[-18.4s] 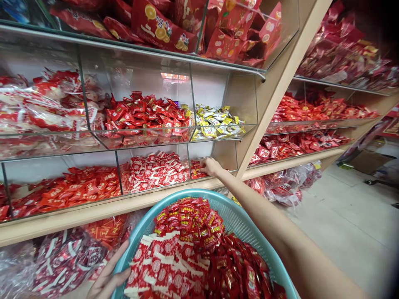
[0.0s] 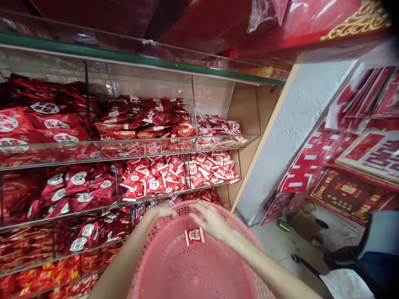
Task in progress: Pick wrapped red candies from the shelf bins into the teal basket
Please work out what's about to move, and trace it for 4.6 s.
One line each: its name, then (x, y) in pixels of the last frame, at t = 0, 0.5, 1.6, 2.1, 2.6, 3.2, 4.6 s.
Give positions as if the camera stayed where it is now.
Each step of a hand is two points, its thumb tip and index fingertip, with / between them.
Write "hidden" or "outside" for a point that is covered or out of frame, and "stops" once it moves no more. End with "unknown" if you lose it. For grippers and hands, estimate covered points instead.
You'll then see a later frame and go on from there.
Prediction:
pink plastic basket: (200, 265) (202, 257) (203, 272) (202, 275) (202, 274) (201, 274) (202, 263)
red and white wrapped candy: hidden hidden (203, 234) (198, 253) (201, 251) (195, 252) (185, 246)
right hand: (193, 216)/(188, 210) (203, 165)/(205, 158) (203, 235)/(200, 239) (200, 261)/(196, 254) (207, 260)/(202, 245) (198, 268)/(198, 250) (191, 219)/(184, 208)

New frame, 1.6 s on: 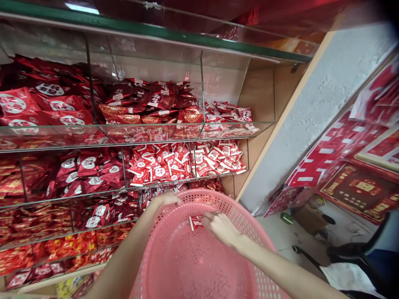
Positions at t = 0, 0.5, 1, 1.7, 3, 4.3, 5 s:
red and white wrapped candy: (206, 220) (200, 237) (204, 235) (198, 236) (188, 230) stops
red and white wrapped candy: hidden hidden hidden hidden hidden (212, 164) (194, 217)
right hand: (206, 221)/(203, 225) (203, 244)/(199, 238) (209, 243)/(204, 230) (200, 250)/(200, 234) (195, 206)/(188, 195) (222, 166)/(210, 160) (199, 222)/(194, 216)

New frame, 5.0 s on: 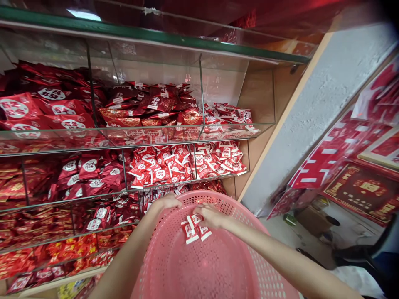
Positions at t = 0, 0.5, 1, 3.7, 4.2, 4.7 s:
pink plastic basket: (206, 254) (206, 251) (206, 249) hidden (210, 247) (210, 244)
right hand: (201, 224)/(196, 218) (198, 219)/(189, 209) (215, 168)/(216, 172) (211, 215)/(214, 217) (226, 152)/(233, 155) (220, 151)/(231, 152)

